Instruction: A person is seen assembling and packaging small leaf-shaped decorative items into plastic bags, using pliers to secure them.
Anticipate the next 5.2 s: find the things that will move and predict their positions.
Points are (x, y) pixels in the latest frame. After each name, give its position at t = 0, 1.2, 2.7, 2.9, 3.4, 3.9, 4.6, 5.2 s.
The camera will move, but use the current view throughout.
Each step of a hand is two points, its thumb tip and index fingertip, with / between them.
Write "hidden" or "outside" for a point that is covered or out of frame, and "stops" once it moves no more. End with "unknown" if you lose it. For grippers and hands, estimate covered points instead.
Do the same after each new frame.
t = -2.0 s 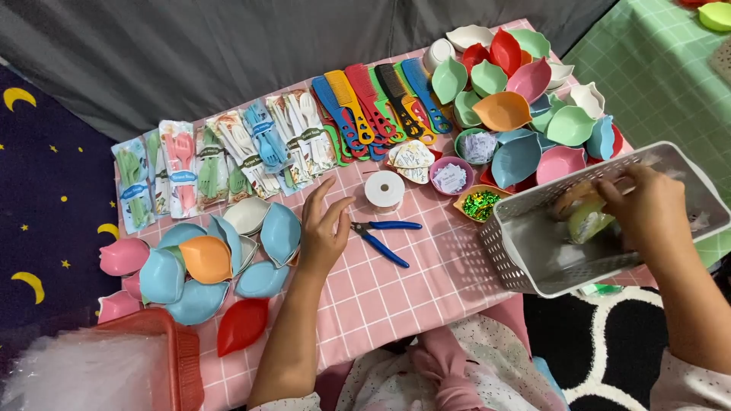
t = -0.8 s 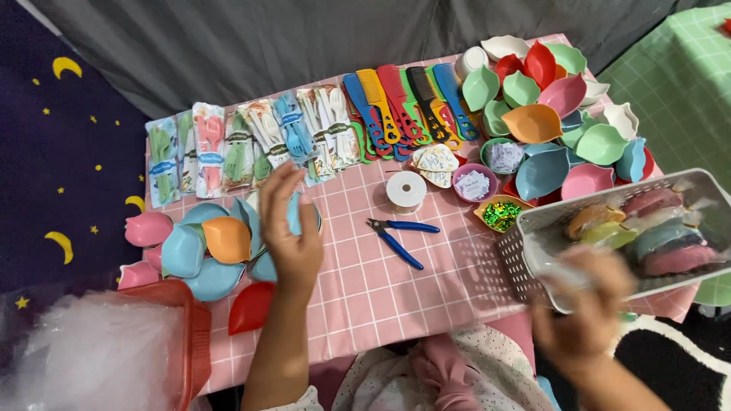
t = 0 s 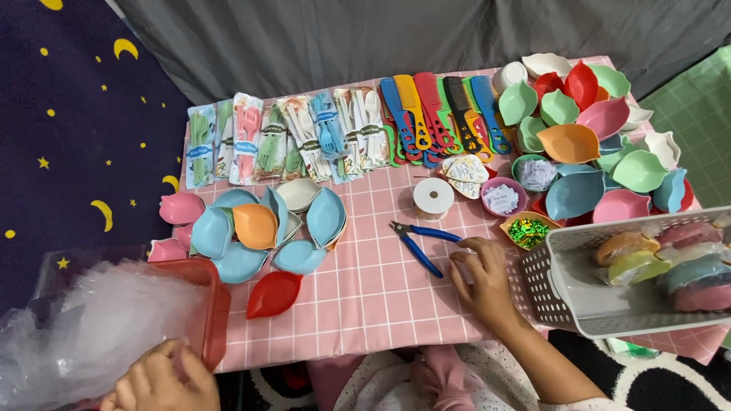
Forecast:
light blue leaf-shaped dish: (326, 217) (331, 213) (404, 209) (403, 212) (396, 220) stops
clear plastic bag: hidden hidden (375, 269) (373, 265) (378, 254) (372, 262) (381, 257) (381, 258)
left hand: (170, 339)/(177, 344) (317, 263)/(321, 261) (384, 217)/(385, 213) (386, 217)/(384, 214) (375, 222)/(377, 204) (383, 225)/(388, 201) (372, 213)/(383, 209) (374, 214)/(387, 209)
right hand: (449, 265)/(455, 255) (349, 199)/(353, 205) (419, 200)/(417, 170) (421, 194)/(418, 186) (409, 200)/(406, 197) (405, 201)/(401, 198) (464, 175)/(466, 171) (507, 200)/(512, 187)

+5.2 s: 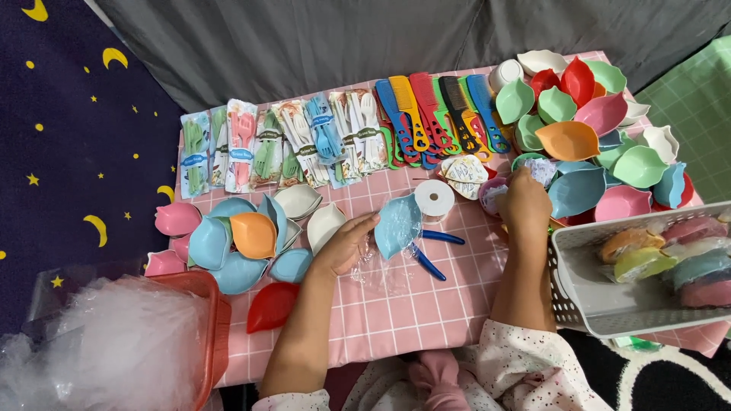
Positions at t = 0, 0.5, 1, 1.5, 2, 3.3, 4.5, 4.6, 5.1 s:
light blue leaf-shaped dish: (397, 226) (398, 225) (401, 222) (405, 228) (402, 220) (400, 249) (384, 236) (386, 247) (394, 272)
clear plastic bag: (384, 263) (385, 263) (385, 259) (395, 263) (397, 259) (396, 248) (390, 230) (394, 237) (402, 264)
small white paper label: hidden hidden (438, 181) (409, 212) (400, 221) (399, 250) (383, 238) (383, 249) (390, 273)
left hand: (375, 218)/(387, 212) (379, 215)/(389, 213) (381, 216)/(391, 209) (386, 220)/(393, 212) (380, 215)/(388, 207) (394, 228)/(402, 224) (375, 205)/(391, 201) (385, 219)/(397, 222) (402, 241)/(409, 255)
right hand: (508, 199)/(513, 186) (513, 188)/(507, 188) (450, 178)/(445, 169) (418, 205)/(412, 198) (415, 195)/(415, 186) (412, 214)/(409, 210) (413, 208)/(409, 208) (413, 201)/(407, 189) (411, 232)/(403, 229)

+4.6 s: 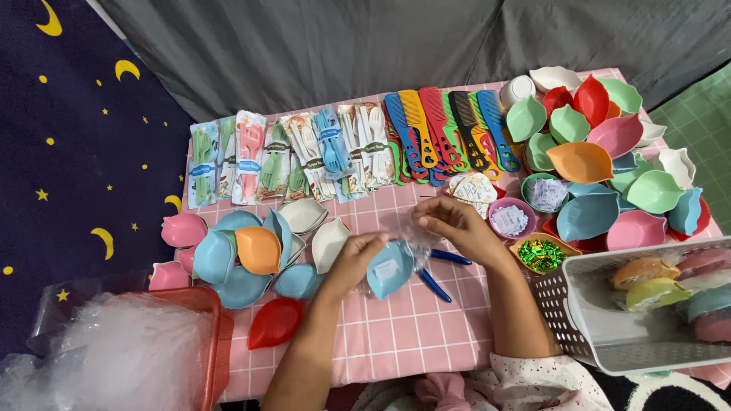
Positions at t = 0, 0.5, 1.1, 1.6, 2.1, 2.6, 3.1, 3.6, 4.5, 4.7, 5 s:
light blue leaf-shaped dish: (389, 268) (397, 293) (398, 289) (396, 290) (403, 294) (413, 287) (404, 275) (407, 283) (406, 266) stops
clear plastic bag: (397, 258) (405, 285) (399, 281) (397, 281) (401, 285) (414, 278) (407, 268) (409, 275) (406, 261) stops
small white paper label: (386, 271) (392, 293) (393, 289) (390, 289) (396, 297) (408, 287) hidden hidden (402, 265) (408, 267) (413, 268)
left hand: (389, 240)/(401, 243) (406, 260)/(413, 274) (401, 247)/(401, 249) (398, 251)/(400, 249) (403, 260)/(402, 257) (412, 256)/(415, 250) (396, 242)/(400, 242) (406, 248)/(408, 250) (386, 236)/(385, 235) (390, 233)/(388, 234) (391, 230)/(391, 229)
right hand: (418, 222)/(412, 209) (415, 254)/(407, 251) (404, 242)/(398, 248) (407, 252)/(405, 246) (407, 256)/(402, 251) (409, 240)/(408, 241) (408, 242)/(403, 241) (407, 245)/(398, 234) (397, 237)/(393, 228) stops

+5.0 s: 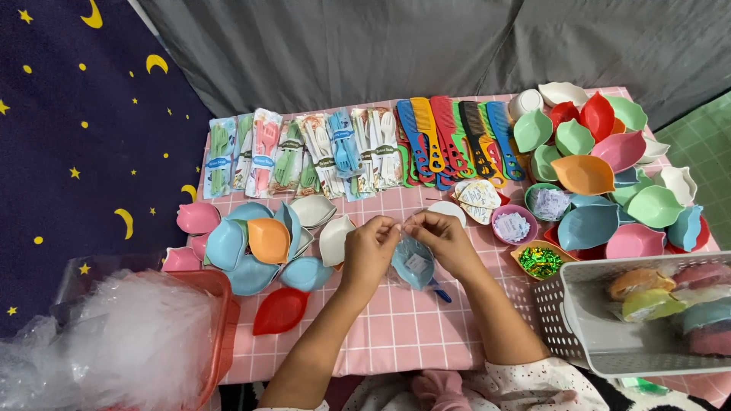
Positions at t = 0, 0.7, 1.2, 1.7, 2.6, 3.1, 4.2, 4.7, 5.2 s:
light blue leaf-shaped dish: (412, 261) (414, 235) (412, 243) (400, 236) (404, 250) (406, 253) (406, 240) (408, 244) (405, 251)
clear plastic bag: (412, 258) (414, 233) (412, 241) (403, 237) (402, 256) (406, 254) (406, 238) (408, 242) (404, 250)
left hand: (397, 227)/(397, 227) (404, 215)/(406, 213) (404, 214)/(404, 219) (409, 219)/(403, 214) (399, 217)/(401, 220) (391, 217)/(389, 221) (412, 222)/(418, 211) (421, 223)/(425, 215) (422, 226)/(431, 223)
right hand: (402, 228)/(398, 225) (416, 222)/(416, 214) (413, 221)/(408, 223) (410, 224)/(406, 218) (406, 226)/(401, 224) (403, 228)/(404, 223) (418, 217)/(417, 214) (417, 214)/(418, 215) (421, 220)/(419, 220)

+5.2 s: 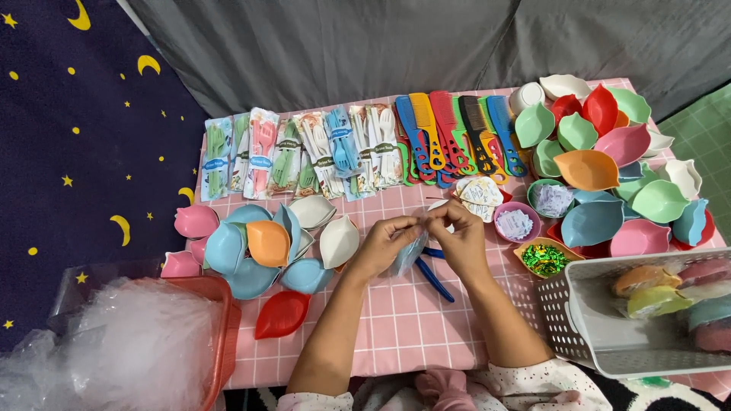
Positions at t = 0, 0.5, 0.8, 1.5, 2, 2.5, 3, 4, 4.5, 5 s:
light blue leaf-shaped dish: (408, 252) (414, 254) (402, 235) (396, 223) (398, 247) (417, 230) (414, 247) (407, 288) (388, 269) (386, 270)
clear plastic bag: (407, 251) (413, 247) (402, 235) (398, 227) (398, 250) (417, 230) (414, 247) (407, 285) (390, 271) (388, 272)
small white paper label: hidden hidden hidden (392, 224) (394, 250) (411, 235) (409, 251) (404, 299) (390, 281) (386, 282)
blue-handled pliers: (431, 268) (431, 268) (431, 268) (431, 268) (429, 280) (457, 300) (466, 268) (453, 290) (437, 279) (435, 272)
left hand: (424, 227)/(433, 224) (413, 222)/(413, 224) (386, 212)/(394, 209) (363, 198)/(370, 196) (396, 206)/(399, 207) (436, 195)/(438, 194) (429, 216)/(429, 216) (421, 250)/(421, 251) (403, 233)/(405, 235) (401, 236)/(404, 238)
right hand: (424, 221)/(421, 221) (413, 226)/(415, 205) (389, 252)/(400, 210) (441, 230)/(443, 223) (430, 297)/(443, 252) (460, 322)/(472, 276) (467, 258)/(466, 233) (467, 292)/(452, 279) (437, 271)/(436, 276) (435, 271)/(434, 272)

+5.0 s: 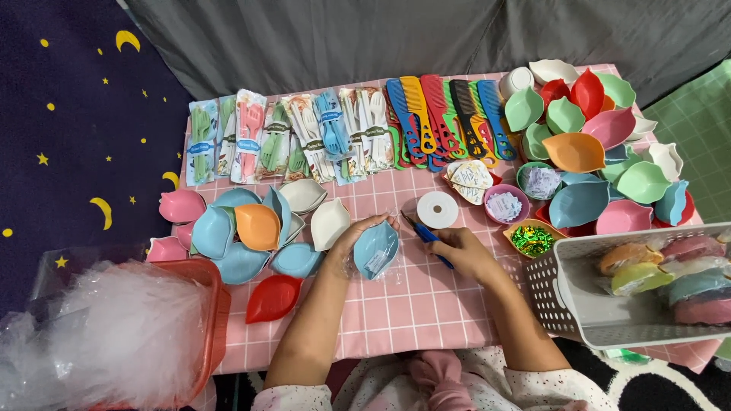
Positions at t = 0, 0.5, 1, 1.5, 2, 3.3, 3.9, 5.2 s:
light blue leaf-shaped dish: (376, 249) (382, 264) (377, 266) (368, 260) (375, 263) (372, 262) (369, 262) (362, 244)
clear plastic bag: (378, 251) (381, 262) (375, 264) (367, 258) (374, 261) (370, 260) (369, 260) (362, 243)
small white paper label: (376, 261) (375, 271) (369, 271) (364, 266) (368, 269) (364, 268) (362, 267) (357, 249)
blue-handled pliers: (426, 234) (424, 235) (422, 234) (424, 234) (423, 236) (420, 240) (414, 244) (428, 222)
gold twist tie: hidden hidden hidden (397, 222) (398, 216) (399, 216) (397, 218) (376, 204)
left hand: (391, 215)/(394, 218) (392, 226)/(394, 231) (390, 231)/(389, 241) (378, 223)/(379, 228) (391, 229)/(393, 236) (382, 225)/(384, 234) (378, 226)/(382, 232) (371, 205)/(375, 210)
right hand: (425, 249)/(424, 250) (427, 253)/(426, 254) (427, 251)/(423, 246) (431, 253)/(431, 246) (428, 254)/(425, 247) (419, 256)/(423, 246) (410, 257)/(419, 257) (422, 238)/(445, 211)

